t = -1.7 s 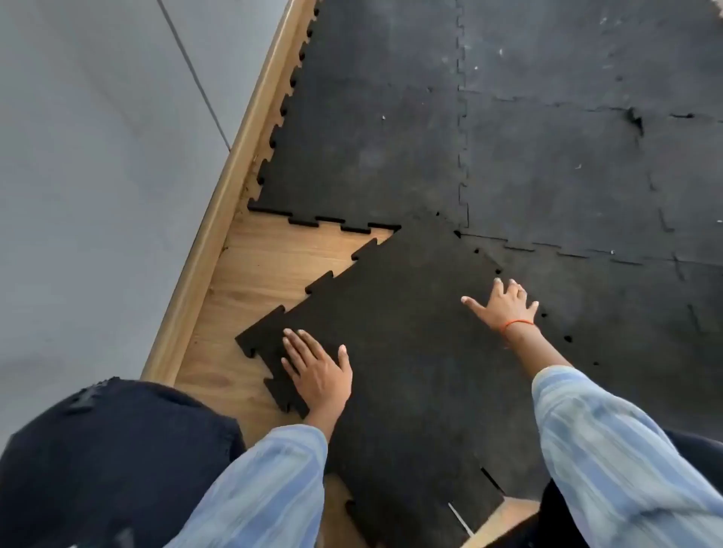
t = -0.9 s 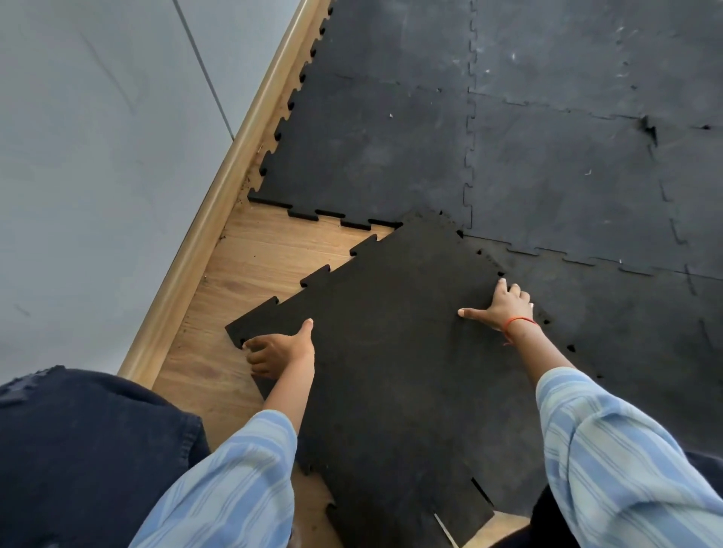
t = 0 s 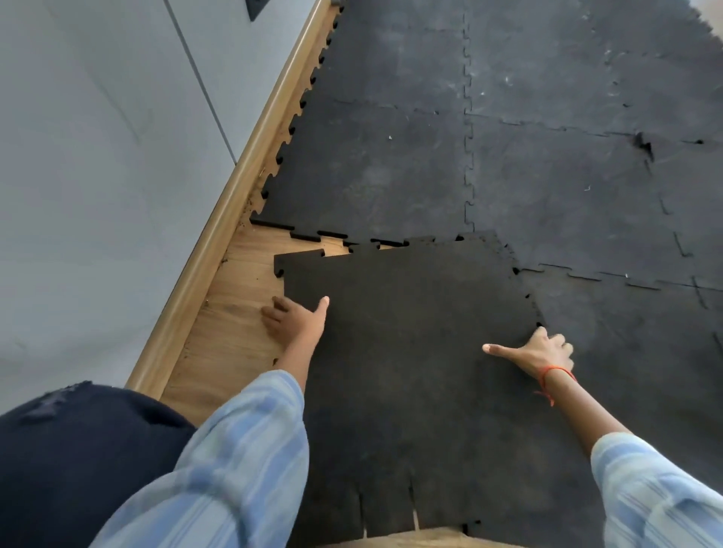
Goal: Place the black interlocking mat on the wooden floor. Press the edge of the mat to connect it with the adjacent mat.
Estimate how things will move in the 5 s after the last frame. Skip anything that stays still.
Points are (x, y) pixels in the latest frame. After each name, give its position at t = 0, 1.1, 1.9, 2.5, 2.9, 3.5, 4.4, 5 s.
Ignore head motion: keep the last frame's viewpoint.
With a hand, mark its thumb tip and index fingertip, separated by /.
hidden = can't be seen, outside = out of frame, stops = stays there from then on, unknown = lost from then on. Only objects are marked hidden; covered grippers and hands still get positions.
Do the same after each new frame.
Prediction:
black interlocking rubber mat: (407, 366) (386, 351) (356, 352) (339, 356) (339, 356) (346, 342) (338, 322) (334, 324)
left hand: (324, 300)/(270, 299) (258, 261)/(238, 273) (339, 321)/(304, 266) (304, 327)/(293, 268) (340, 321)/(326, 262) (333, 330)/(326, 265) (326, 257)/(292, 209) (313, 261)/(282, 215)
right hand: (482, 345)/(542, 335) (480, 328)/(510, 340) (430, 353)/(474, 321) (408, 373)/(476, 339) (406, 323)/(468, 315) (423, 313)/(480, 317) (381, 291)/(400, 233) (373, 291)/(389, 232)

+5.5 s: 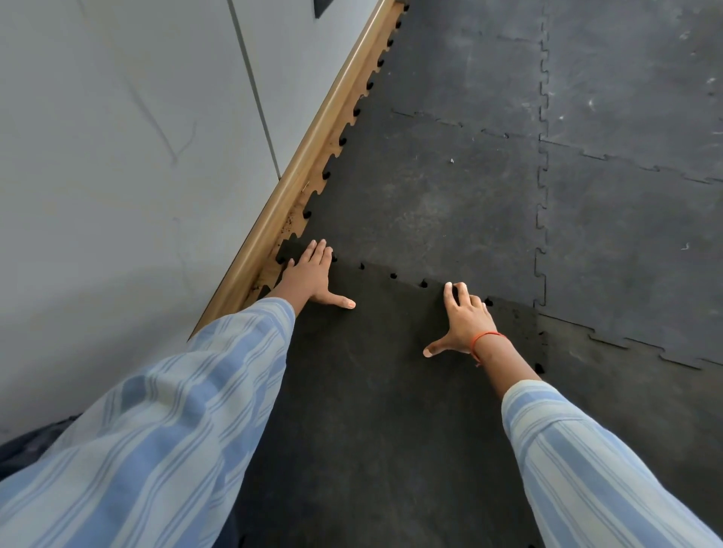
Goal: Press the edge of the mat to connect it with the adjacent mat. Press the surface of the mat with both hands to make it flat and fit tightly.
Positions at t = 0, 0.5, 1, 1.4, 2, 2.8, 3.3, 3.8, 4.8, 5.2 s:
left hand: (352, 305)/(326, 246) (352, 309)/(328, 247) (367, 298)/(346, 250) (394, 309)/(382, 260) (395, 313)/(380, 259) (407, 321)/(403, 276) (422, 316)/(429, 280) (425, 320)/(428, 284) (485, 332)/(493, 300) (487, 332)/(491, 302)
right hand: (423, 352)/(448, 280) (424, 355)/(450, 284) (422, 354)/(449, 281) (425, 355)/(450, 281) (424, 354)/(449, 278) (414, 356)/(448, 284) (428, 355)/(453, 279) (428, 354)/(462, 287) (471, 367)/(526, 313) (470, 363)/(524, 311)

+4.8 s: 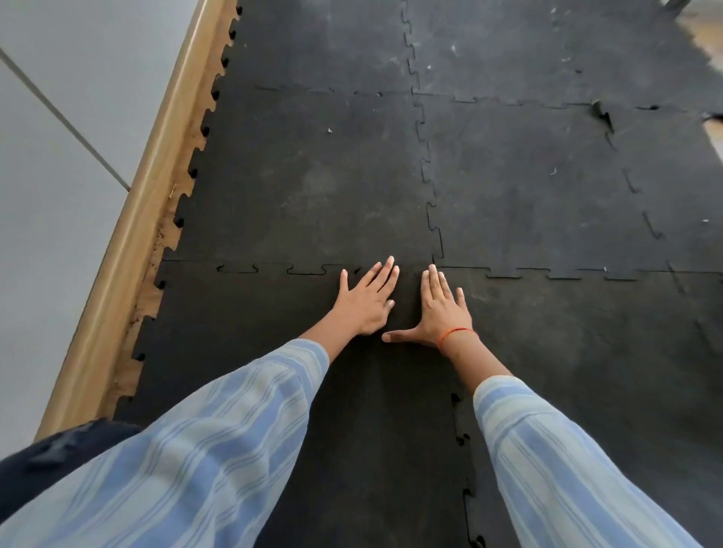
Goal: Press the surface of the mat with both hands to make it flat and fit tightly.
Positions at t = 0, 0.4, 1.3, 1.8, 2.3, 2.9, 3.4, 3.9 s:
left hand: (391, 299)/(394, 265) (395, 299)/(394, 267) (389, 314)/(395, 284) (419, 330)/(428, 300) (429, 319)/(444, 292) (432, 380)/(451, 353) (455, 440)/(460, 394) (459, 435)/(463, 385)
right hand: (383, 338)/(426, 270) (382, 334)/(425, 268) (414, 324)/(439, 295) (429, 343)/(452, 316) (446, 366)/(460, 336) (446, 404)/(465, 374) (490, 481)/(509, 459) (484, 495)/(494, 471)

